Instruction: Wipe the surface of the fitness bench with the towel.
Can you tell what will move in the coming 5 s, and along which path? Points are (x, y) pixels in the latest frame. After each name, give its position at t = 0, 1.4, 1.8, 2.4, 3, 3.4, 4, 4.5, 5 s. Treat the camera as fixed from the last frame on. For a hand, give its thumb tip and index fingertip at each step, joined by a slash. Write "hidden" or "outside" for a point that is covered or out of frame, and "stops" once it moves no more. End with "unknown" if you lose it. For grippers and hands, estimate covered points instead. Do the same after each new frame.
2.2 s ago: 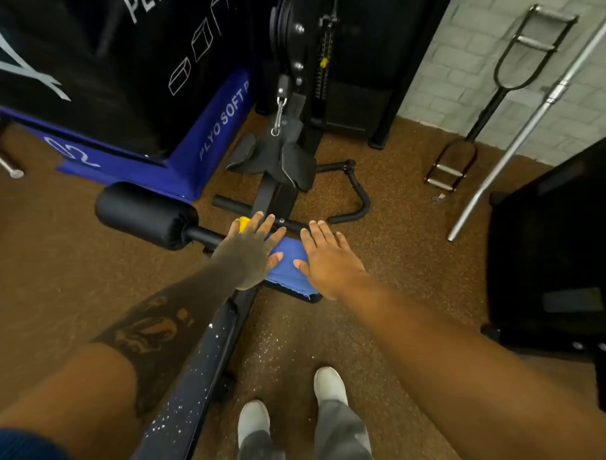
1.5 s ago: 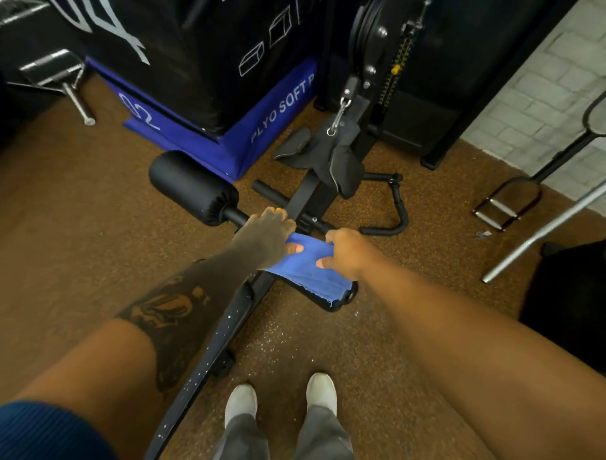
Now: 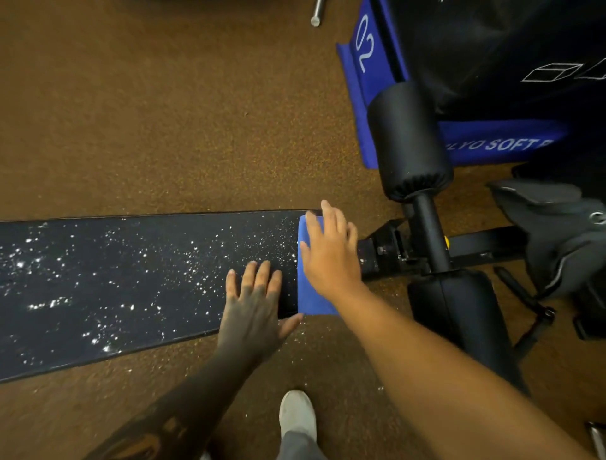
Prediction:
blue towel: (320, 265) (323, 260) (324, 255) (324, 275) (323, 265) (313, 268) (303, 246) (301, 236) (290, 242)
left hand: (300, 314)/(271, 279) (279, 310)/(261, 258) (276, 311)/(259, 256) (273, 310)/(258, 254) (273, 314)/(259, 258) (272, 319)/(249, 254) (270, 322)/(241, 253) (268, 322)/(234, 250) (268, 321)/(234, 249)
right hand: (304, 247)/(310, 217) (304, 258)/(322, 227) (306, 252)/(324, 222) (313, 272)/(331, 243) (309, 261)/(319, 231) (297, 265)/(304, 232) (289, 243)/(298, 213) (287, 231)/(296, 202) (275, 241)/(281, 209)

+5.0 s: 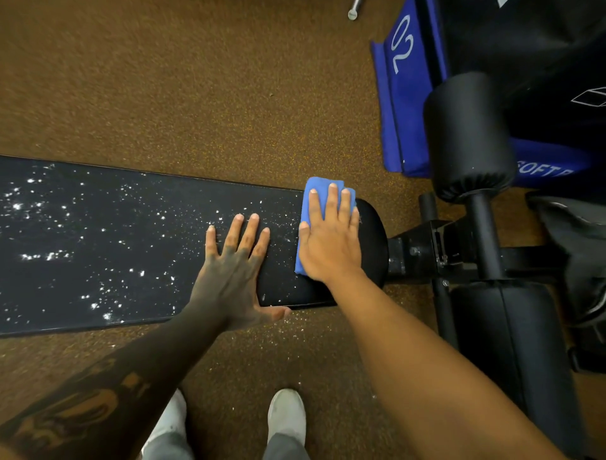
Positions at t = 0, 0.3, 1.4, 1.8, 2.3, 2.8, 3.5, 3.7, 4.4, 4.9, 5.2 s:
blue towel: (325, 227) (327, 231) (306, 223) (300, 216) (291, 214) (277, 227) (287, 232) (268, 261) (310, 263) (285, 262) (296, 237)
left hand: (292, 309)/(262, 226) (290, 312)/(260, 227) (271, 316)/(246, 221) (267, 317)/(244, 220) (255, 316)/(230, 216) (245, 316)/(219, 215) (244, 318)/(222, 218) (246, 317)/(221, 219) (237, 320)/(218, 218) (231, 320)/(212, 219) (226, 321)/(213, 219)
right hand: (307, 224)/(317, 191) (312, 231)/(314, 198) (286, 221)/(297, 189) (282, 209)/(293, 178) (269, 210)/(284, 180) (255, 229)/(265, 194) (271, 230)/(283, 197) (248, 264)/(257, 227) (293, 264)/(309, 233) (262, 268)/(276, 231) (279, 235)/(291, 203)

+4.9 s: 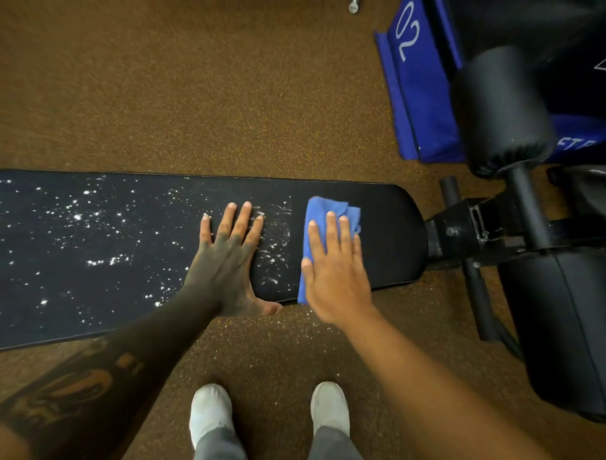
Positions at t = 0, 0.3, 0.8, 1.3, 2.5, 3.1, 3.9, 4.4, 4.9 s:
blue towel: (329, 250) (336, 226) (311, 215) (304, 209) (291, 243) (292, 204) (264, 214) (266, 222) (260, 249)
left hand: (286, 309)/(256, 215) (282, 310)/(257, 214) (279, 310)/(247, 215) (278, 309)/(242, 215) (267, 308)/(232, 214) (259, 313)/(222, 217) (252, 315)/(219, 218) (242, 315)/(211, 220) (242, 316)/(213, 223)
right hand: (308, 257)/(317, 221) (320, 225)/(328, 194) (292, 219)/(296, 185) (286, 212)/(292, 179) (271, 254)/(275, 216) (276, 204)/(285, 171) (247, 196)/(250, 166) (252, 205)/(262, 175) (246, 240)/(253, 206)

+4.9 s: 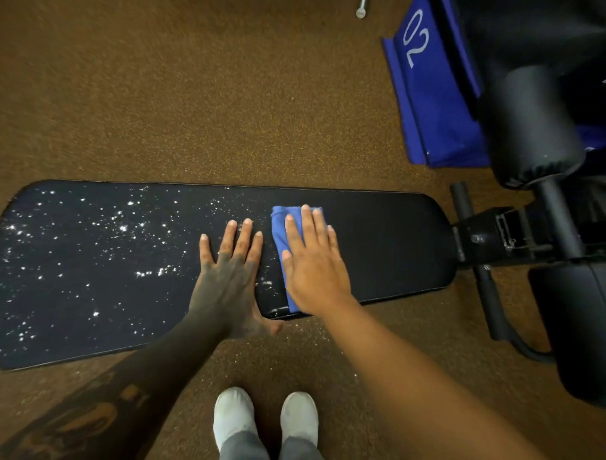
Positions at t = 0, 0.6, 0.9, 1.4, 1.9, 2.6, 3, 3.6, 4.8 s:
blue towel: (301, 258) (338, 258) (318, 272) (327, 255) (316, 260) (297, 236) (290, 261) (279, 217) (247, 217)
left hand: (290, 324)/(254, 232) (291, 327)/(254, 231) (290, 325)/(254, 232) (273, 332)/(243, 232) (267, 329)/(236, 231) (257, 332)/(230, 232) (257, 333)/(229, 233) (254, 331)/(216, 234) (246, 329)/(202, 233)
right hand: (288, 250)/(293, 216) (330, 250)/(338, 219) (309, 265)/(315, 231) (320, 248)/(336, 220) (301, 265)/(308, 230) (280, 245)/(286, 209) (272, 269)/(277, 227) (256, 215)/(258, 182) (231, 219)/(233, 185)

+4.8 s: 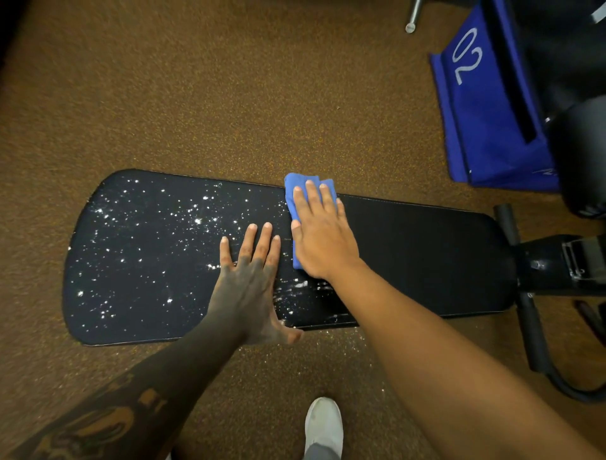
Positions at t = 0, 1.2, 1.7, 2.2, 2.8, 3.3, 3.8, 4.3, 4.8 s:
blue towel: (312, 221) (305, 252) (333, 267) (347, 282) (298, 299) (310, 295) (306, 292) (296, 276) (282, 265)
left hand: (309, 331)/(272, 232) (284, 337)/(252, 235) (281, 341)/(253, 236) (278, 341)/(254, 238) (268, 341)/(246, 239) (248, 344)/(232, 238) (243, 343)/(228, 237) (246, 342)/(227, 237) (234, 342)/(210, 237)
right hand: (298, 221)/(302, 188) (294, 251)/(296, 217) (322, 267)/(334, 234) (332, 286)/(344, 254) (293, 305)/(300, 269) (304, 303)/(314, 270) (291, 299)/(304, 268) (278, 281)/(284, 245) (265, 271)/(268, 234)

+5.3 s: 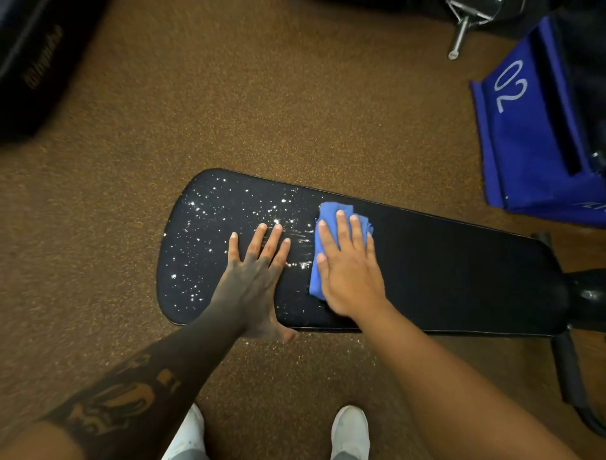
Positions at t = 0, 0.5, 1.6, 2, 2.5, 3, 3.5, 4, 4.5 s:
blue towel: (339, 250) (343, 216) (307, 236) (311, 221) (305, 211) (291, 218) (310, 199) (310, 263) (335, 277)
left hand: (305, 335)/(284, 235) (298, 336)/(276, 235) (300, 328)/(268, 233) (300, 328)/(265, 232) (299, 328)/(266, 232) (295, 331)/(260, 232) (294, 330)/(255, 233) (285, 333)/(257, 234) (276, 340)/(257, 238)
right hand: (325, 252)/(329, 220) (331, 215)/(341, 187) (295, 229)/(301, 194) (292, 216)/(294, 185) (287, 205)/(291, 176) (274, 223)/(272, 191) (299, 198)/(301, 170) (295, 272)/(297, 237) (320, 283)/(330, 250)

